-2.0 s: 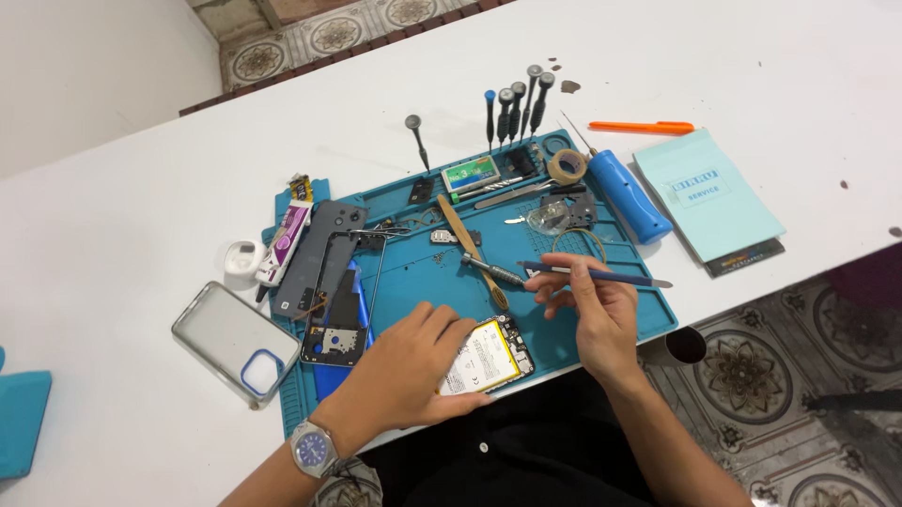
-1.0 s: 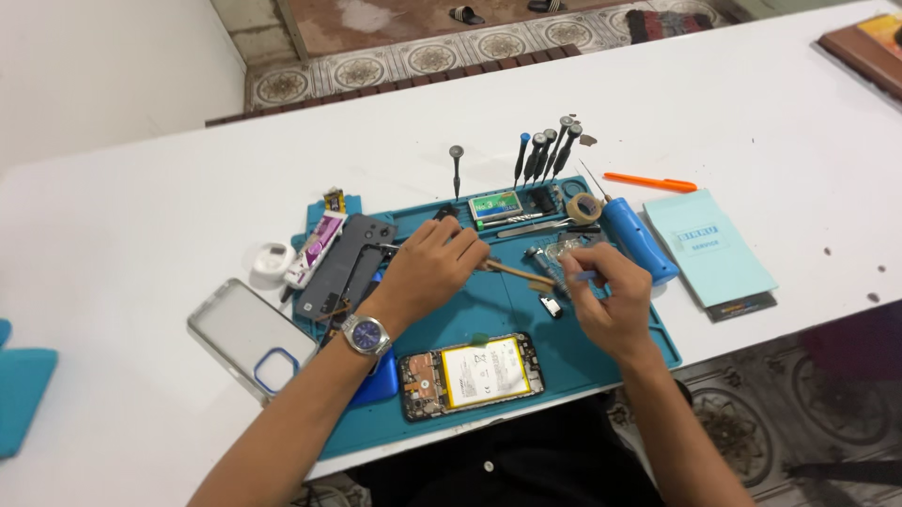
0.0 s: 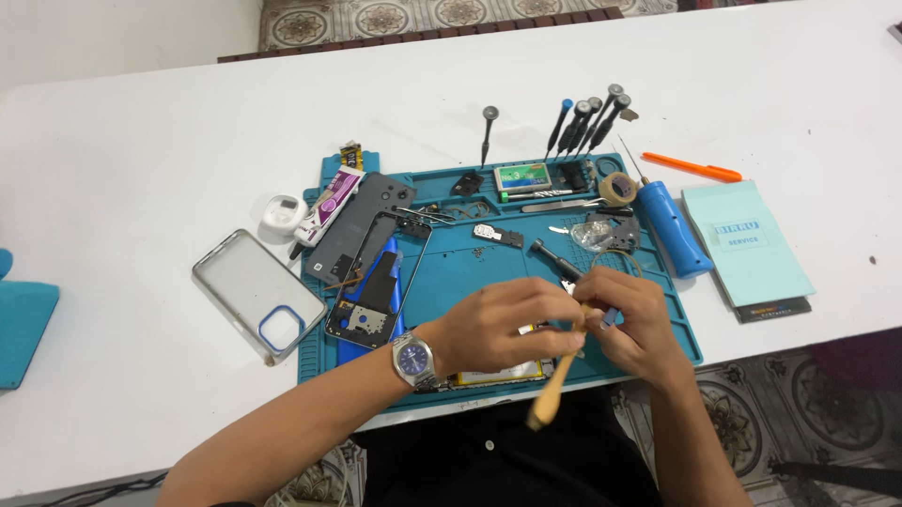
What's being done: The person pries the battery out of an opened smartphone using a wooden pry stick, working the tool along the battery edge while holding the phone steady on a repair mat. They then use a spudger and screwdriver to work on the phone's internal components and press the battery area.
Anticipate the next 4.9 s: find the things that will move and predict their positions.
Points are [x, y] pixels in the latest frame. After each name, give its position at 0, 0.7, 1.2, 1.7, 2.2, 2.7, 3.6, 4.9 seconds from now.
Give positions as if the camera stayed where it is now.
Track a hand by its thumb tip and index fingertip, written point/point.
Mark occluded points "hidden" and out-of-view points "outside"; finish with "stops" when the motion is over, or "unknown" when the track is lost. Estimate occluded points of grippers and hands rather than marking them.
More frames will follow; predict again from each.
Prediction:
wooden toothbrush: [562, 366] [600, 342] [602, 315] [600, 304] [602, 302] [598, 311] [605, 301] [606, 324]
thin blue spudger: [609, 317] [669, 315] hidden hidden hidden hidden hidden hidden
left hand: [575, 351]/[580, 343] [540, 310]/[517, 307] [536, 335]/[512, 312] [535, 322]/[511, 310] stops
right hand: [576, 310]/[578, 308] [635, 302]/[652, 314] [645, 262]/[653, 289] [650, 268]/[654, 292] [652, 263]/[656, 290] [648, 274]/[655, 297] [657, 263]/[662, 290] [651, 277]/[659, 299]

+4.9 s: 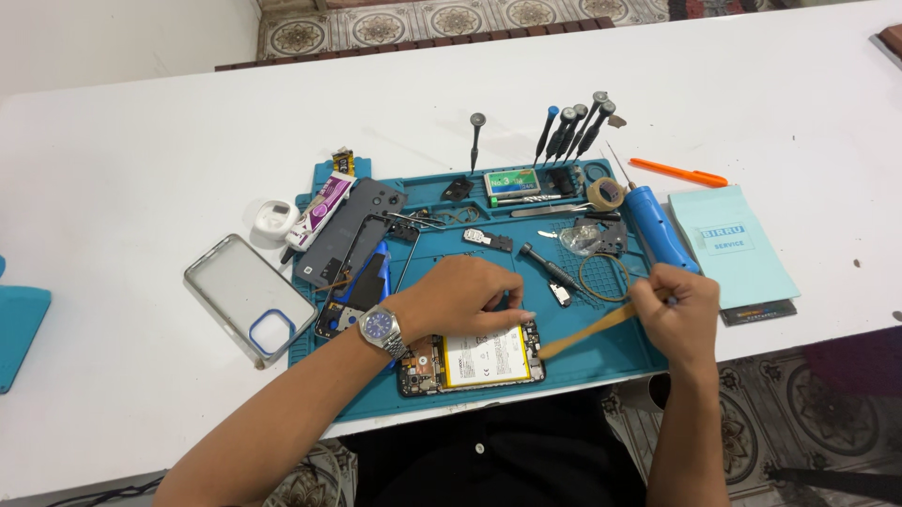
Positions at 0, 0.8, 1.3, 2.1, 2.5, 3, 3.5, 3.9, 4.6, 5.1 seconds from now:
wooden toothbrush: [598, 328] [596, 323] [594, 329] [597, 308] [594, 330] [590, 332] [588, 336] [584, 341] [588, 323] [586, 333]
right hand: [642, 281]/[649, 303] [644, 282]/[651, 307] [642, 285]/[652, 308] [652, 273]/[652, 297] [639, 284]/[647, 307] [633, 285]/[642, 309] [630, 288]/[643, 312] [619, 293]/[635, 316] [631, 275]/[639, 300] [621, 282]/[637, 311]

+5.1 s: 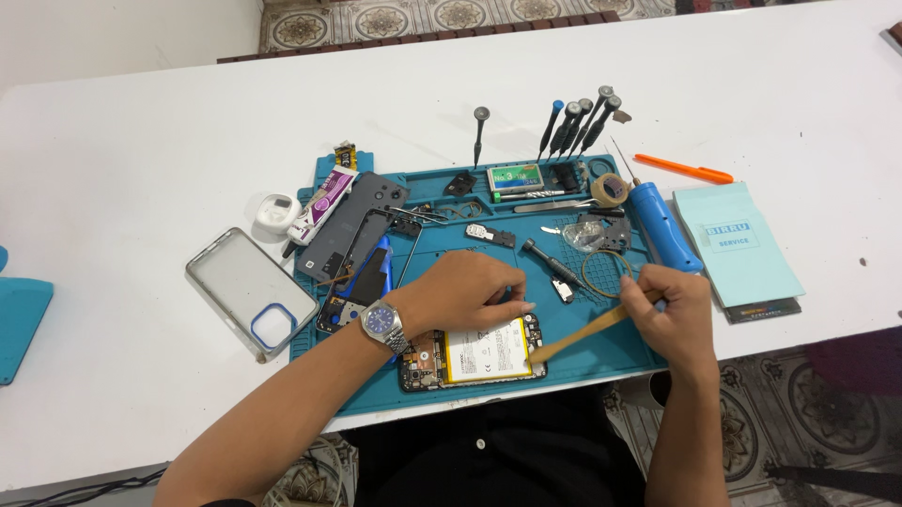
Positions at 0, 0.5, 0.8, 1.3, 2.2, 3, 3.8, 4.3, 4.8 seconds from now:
wooden toothbrush: [588, 330] [584, 330] [584, 329] [584, 330] [584, 327] [590, 318] [589, 333] [586, 325] [546, 310]
thin blue spudger: hidden [658, 305] [658, 305] [657, 308] [655, 303] hidden hidden hidden [604, 295]
left hand: [527, 313]/[506, 308] [527, 312]/[506, 309] [526, 312]/[505, 309] [527, 313]/[506, 310] [527, 312]/[507, 309] [528, 313]/[508, 308] [528, 312]/[507, 310] [529, 313]/[507, 308] [530, 291]/[505, 302]
right hand: [624, 279]/[639, 309] [625, 279]/[640, 307] [624, 279]/[639, 307] [622, 281]/[641, 311] [624, 278]/[638, 304] [634, 270]/[641, 297] [625, 281]/[646, 309] [626, 274]/[639, 305] [587, 271]/[599, 297]

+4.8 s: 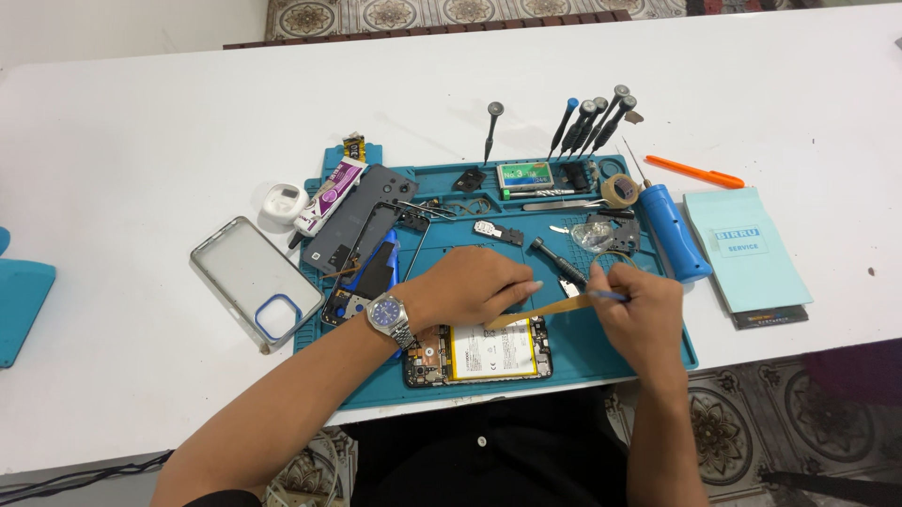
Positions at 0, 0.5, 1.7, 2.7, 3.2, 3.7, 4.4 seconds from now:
wooden toothbrush: [550, 310] [533, 330] [499, 336] [492, 363] [483, 361] [498, 367] [516, 335]
thin blue spudger: [609, 296] [598, 323] [563, 340] [570, 367] [562, 367] [579, 371] [592, 351]
right hand: [592, 272]/[604, 299] [569, 289]/[589, 317] [533, 334]/[555, 321] [525, 353]/[575, 355] [519, 355]/[559, 354] [533, 357]/[576, 355] [551, 329]/[586, 336]

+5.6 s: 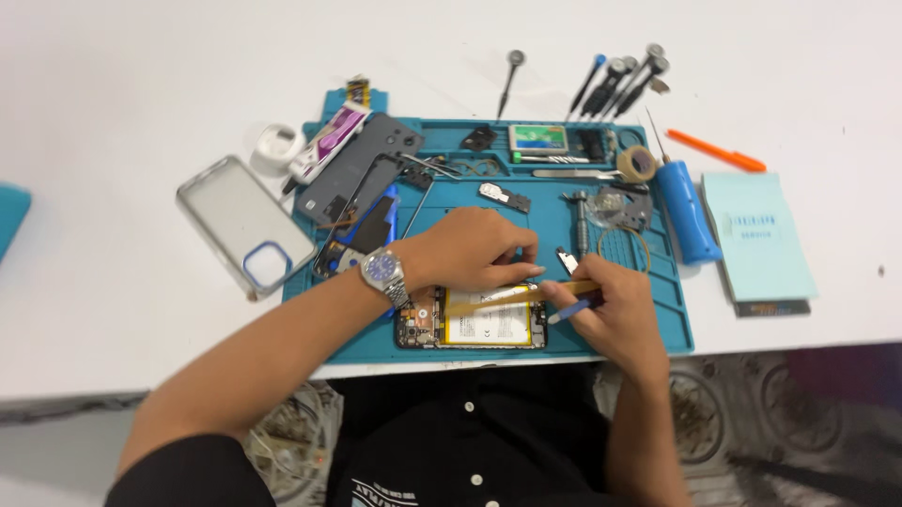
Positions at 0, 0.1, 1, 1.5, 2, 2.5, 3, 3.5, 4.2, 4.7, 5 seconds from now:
wooden toothbrush: [513, 297] [518, 302] [532, 294] [563, 290] [589, 304] [598, 301] [598, 299] [569, 241] stops
opened smartphone with exposed battery: [471, 315] [471, 315] [471, 315] [471, 315] [471, 315] [471, 317] [472, 319] [477, 279] [474, 268] stops
thin blue spudger: [572, 308] [585, 310] [598, 308] [642, 311] [689, 315] [697, 317] [698, 318] hidden hidden hidden hidden
left hand: [533, 278]/[518, 267] [540, 276]/[524, 265] [537, 277]/[519, 269] [535, 278]/[520, 268] [522, 320]/[507, 282] [501, 360]/[501, 283] [498, 360]/[489, 300] [521, 266]/[547, 233] [510, 180]/[523, 230] [505, 178]/[556, 221] [499, 164]/[560, 216]
right hand: [548, 289]/[582, 294] [551, 289]/[579, 297] [561, 280]/[589, 298] [623, 264]/[620, 280] [661, 274]/[645, 292] [664, 269]/[653, 299] [669, 265]/[658, 300] [602, 244]/[617, 271] [599, 244]/[614, 280] stops

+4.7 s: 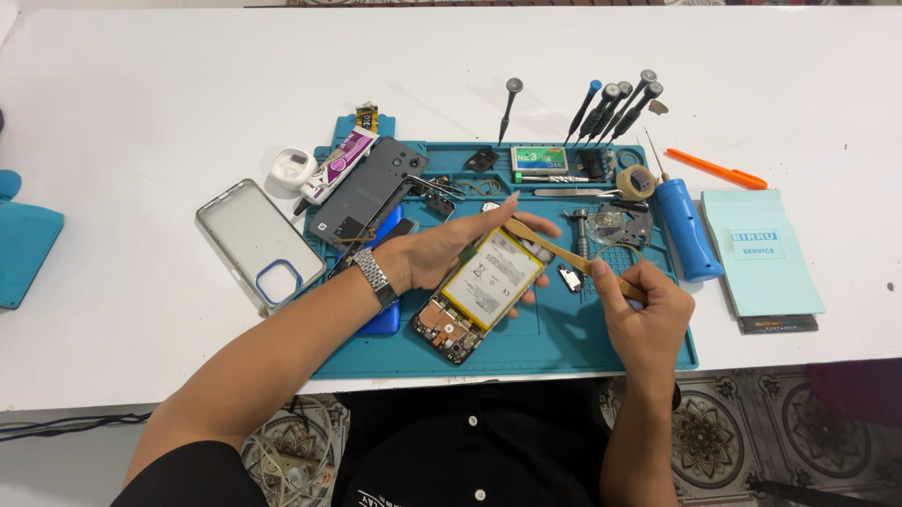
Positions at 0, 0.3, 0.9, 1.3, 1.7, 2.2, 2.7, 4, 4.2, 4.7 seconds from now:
wooden toothbrush: [571, 258] [569, 258] [568, 260] [570, 263] [580, 269] [580, 273] [585, 268] [584, 269] [584, 268] [564, 275]
left hand: [508, 196]/[559, 238] [502, 183]/[563, 233] [512, 200]/[550, 241] [521, 195]/[549, 230] [532, 216]/[550, 245] stops
right hand: [600, 262]/[615, 298] [597, 261]/[616, 296] [592, 266]/[614, 303] [598, 264]/[620, 304] [591, 266]/[612, 299] [587, 271]/[607, 303] [598, 264]/[617, 303] [597, 266]/[616, 307] [598, 266]/[617, 306] [586, 275]/[613, 312]

